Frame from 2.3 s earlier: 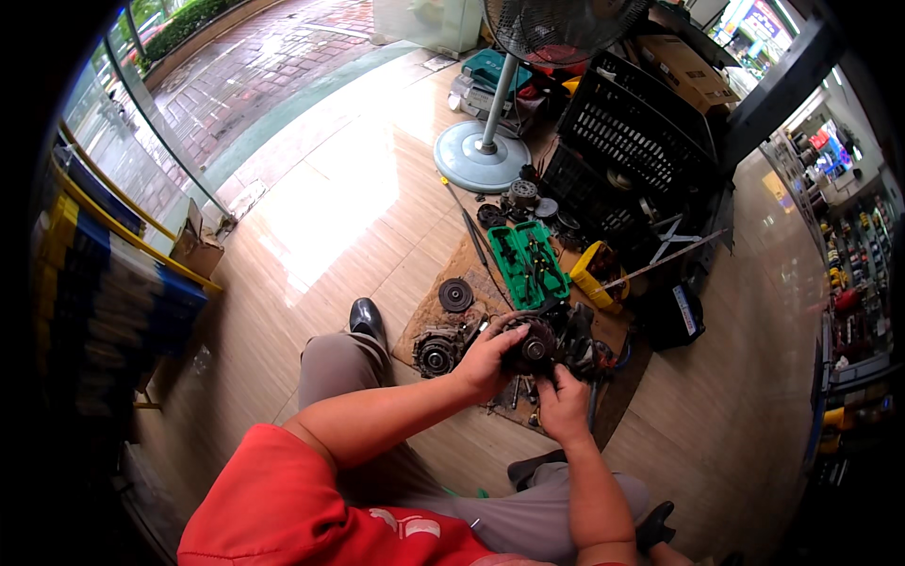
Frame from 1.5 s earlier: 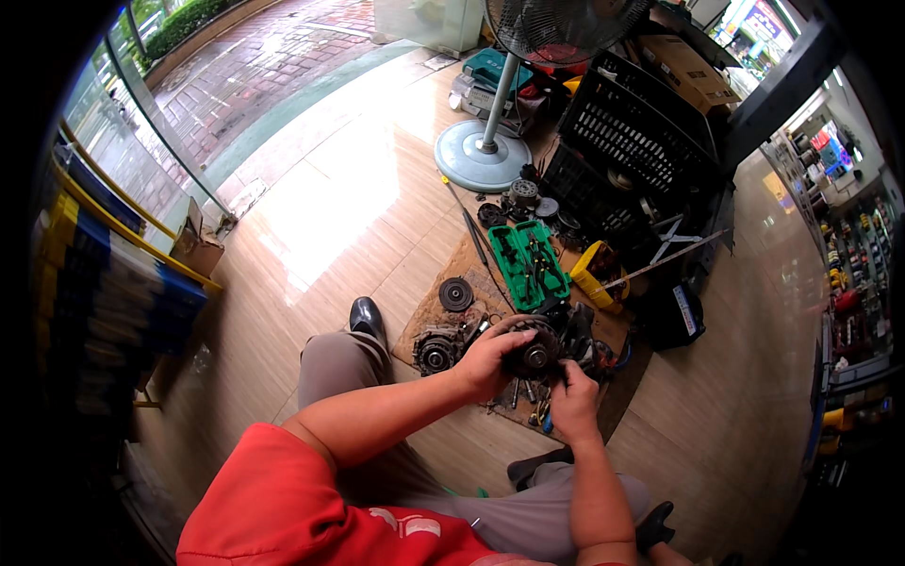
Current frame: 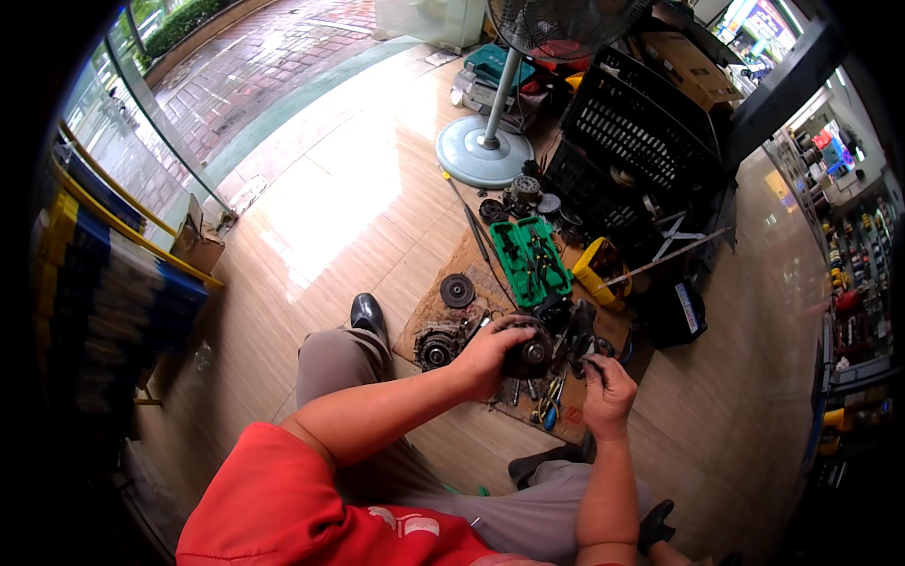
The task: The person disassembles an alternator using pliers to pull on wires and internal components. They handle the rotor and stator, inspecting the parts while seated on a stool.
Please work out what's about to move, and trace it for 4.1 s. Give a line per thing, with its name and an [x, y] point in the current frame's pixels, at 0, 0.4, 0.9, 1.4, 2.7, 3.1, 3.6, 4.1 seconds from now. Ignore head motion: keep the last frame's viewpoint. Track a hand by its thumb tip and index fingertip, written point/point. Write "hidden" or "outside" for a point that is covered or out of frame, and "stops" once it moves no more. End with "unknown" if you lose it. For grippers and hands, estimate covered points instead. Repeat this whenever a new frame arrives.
dark round alternator rotor: [527, 348] [496, 292] [501, 302] [521, 330] [497, 291] [492, 284] [486, 278] [483, 275]
left hand: [529, 329]/[536, 321] [480, 268]/[498, 269] [491, 279]/[499, 272] [516, 308]/[521, 297] [486, 270]/[497, 260] [473, 261]/[494, 257] [469, 255]/[490, 250] [465, 251]/[484, 246]
right hand: [590, 365]/[590, 359] [562, 379]/[561, 371] [534, 382]/[540, 365] [534, 369]/[532, 360] [552, 362]/[551, 357] [541, 377]/[540, 370] [557, 377]/[556, 369] [573, 371]/[572, 365]

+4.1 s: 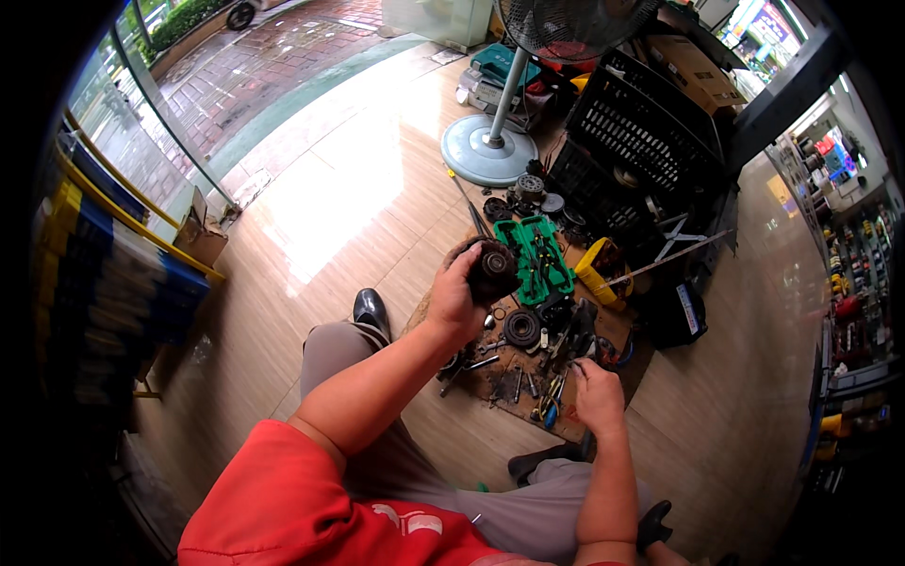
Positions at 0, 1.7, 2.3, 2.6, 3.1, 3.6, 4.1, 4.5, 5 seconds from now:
dark round alternator rotor: [489, 270] [478, 260] [521, 298] [535, 313] [537, 328] [534, 330] stops
left hand: [472, 247]/[491, 241] [459, 238]/[477, 233] [508, 269]/[524, 270] [528, 287]/[544, 277] [530, 301]/[545, 291] [528, 303]/[542, 295] [530, 307]/[544, 299] stops
right hand: [576, 367]/[575, 362] [604, 382]/[603, 373] [559, 375]/[566, 354] [554, 363]/[557, 349] [547, 363]/[547, 353] [549, 364]/[550, 357] [557, 362]/[557, 352] [561, 357]/[561, 349] [571, 354]/[570, 349]

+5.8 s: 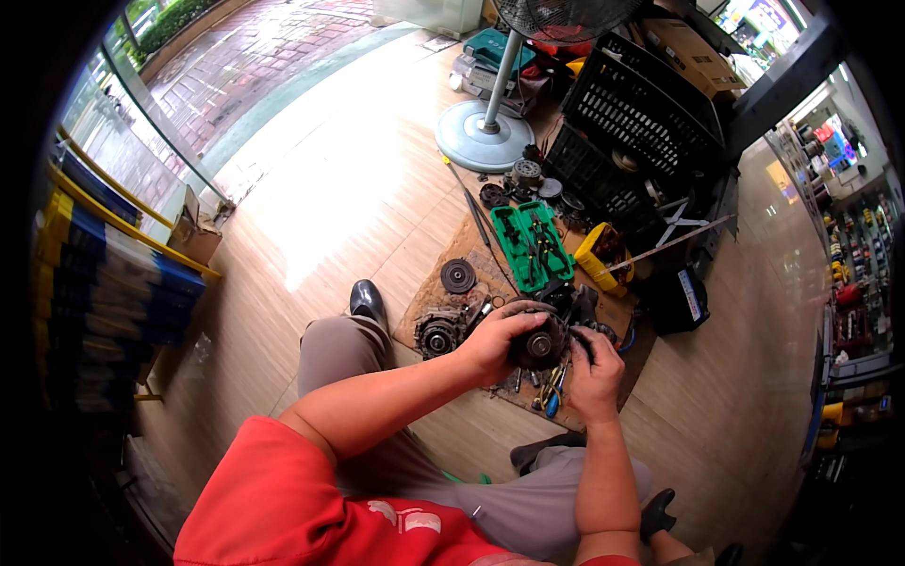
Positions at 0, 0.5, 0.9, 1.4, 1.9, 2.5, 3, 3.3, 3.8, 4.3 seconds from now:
dark round alternator rotor: [536, 340] [528, 326] [528, 339] [520, 323] [499, 281] [465, 242] [465, 242] [456, 238] stops
left hand: [538, 315]/[550, 307] [533, 302]/[540, 300] [541, 324]/[538, 311] [528, 301]/[526, 294] [498, 256]/[503, 253] [448, 217]/[461, 216] [448, 215]/[462, 214] [438, 212]/[452, 210] stops
right hand: [577, 343]/[578, 331] [581, 349]/[581, 337] [558, 364]/[562, 348] [548, 378]/[551, 364] [550, 373]/[553, 367] [592, 360]/[592, 353] [586, 364]/[589, 363] [579, 372]/[581, 365] [587, 366]/[580, 354] [589, 370]/[583, 357]

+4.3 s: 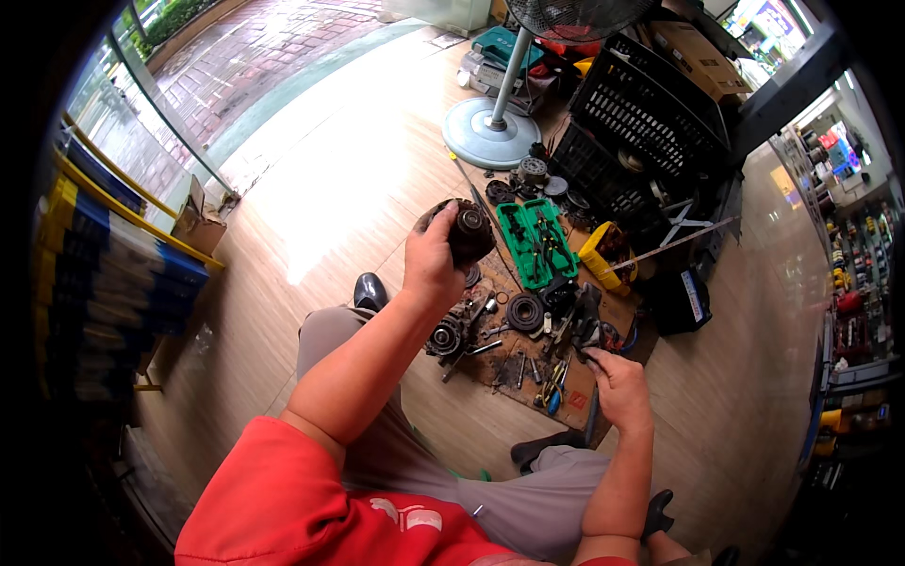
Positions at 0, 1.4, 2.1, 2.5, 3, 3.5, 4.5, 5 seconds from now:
dark round alternator rotor: [465, 232] [456, 229] [464, 237] [481, 246] [488, 251] [484, 249] [502, 273] [507, 272]
left hand: [446, 206]/[461, 205] [439, 203]/[453, 202] [449, 211]/[461, 209] [470, 218]/[480, 216] [483, 226]/[488, 224] [479, 223]/[484, 222] [500, 251]/[504, 246] [504, 251]/[508, 245]
right hand: [594, 365]/[588, 352] [608, 379]/[612, 383] [595, 379]/[606, 355] [581, 363]/[597, 325] [547, 361]/[536, 330] [561, 374]/[561, 369] [540, 360]/[543, 336] [542, 355]/[541, 342]

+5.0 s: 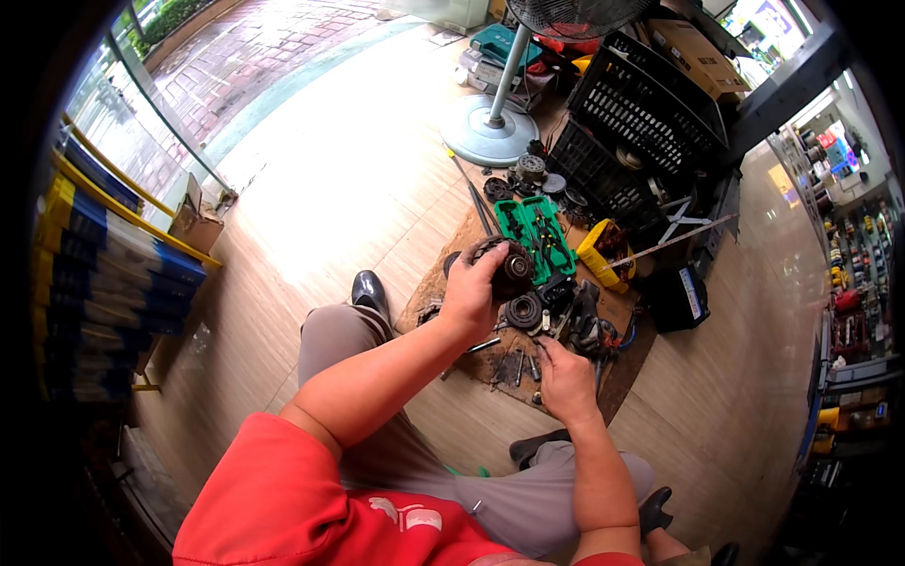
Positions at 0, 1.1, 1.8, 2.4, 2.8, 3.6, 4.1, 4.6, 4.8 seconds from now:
dark round alternator rotor: [506, 269] [515, 286] [511, 280] [533, 313] [541, 327] [543, 344] [527, 322] [523, 323] [516, 309]
left hand: [503, 248]/[508, 242] [516, 265]/[515, 256] [509, 259]/[515, 253] [534, 287]/[543, 282] [545, 309]/[557, 299] [555, 328]/[560, 318] [538, 298]/[534, 294] [541, 309]/[533, 303] [532, 288]/[527, 285]
right hand: [542, 352]/[541, 339] [543, 356]/[541, 343] [545, 364]/[549, 349] [535, 360]/[538, 341] [550, 353]/[548, 347] [573, 346]/[575, 332] [564, 356]/[568, 339] [544, 381]/[548, 364] [552, 367]/[556, 360]

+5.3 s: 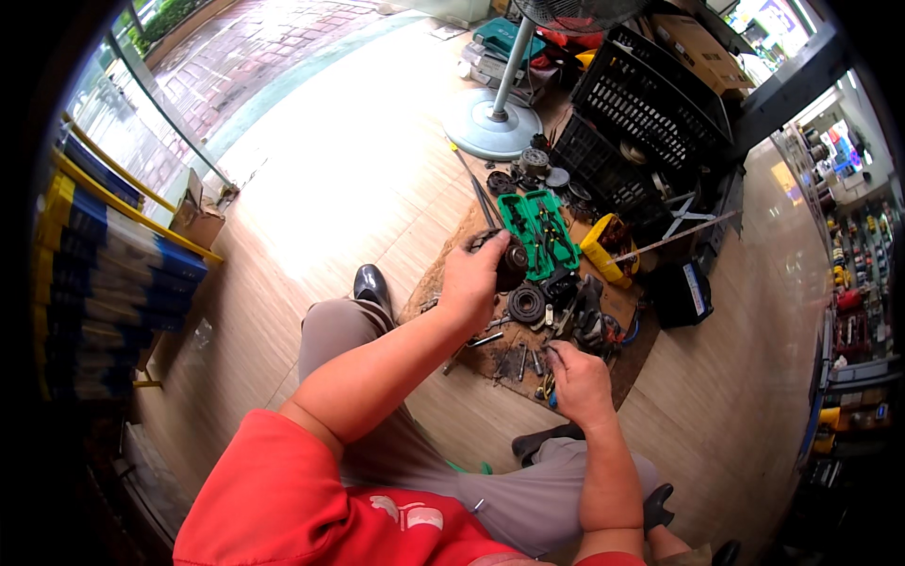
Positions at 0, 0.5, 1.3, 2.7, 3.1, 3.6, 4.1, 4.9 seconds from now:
dark round alternator rotor: [501, 260] [477, 230] [470, 228] [441, 232] [427, 212] [440, 215] [433, 220] [533, 294]
left hand: [502, 233]/[504, 234] [468, 199]/[479, 203] [462, 197]/[473, 200] [432, 203]/[453, 208] [416, 183]/[439, 184] [427, 186]/[452, 192] [418, 189]/[445, 191] [524, 262]/[542, 265]
right hand: [551, 356]/[551, 347] [567, 356]/[566, 348] [598, 363]/[597, 355] [571, 406]/[572, 410] [590, 393]/[594, 399] [596, 396]/[598, 402] [596, 388]/[602, 390] [551, 354]/[559, 347]

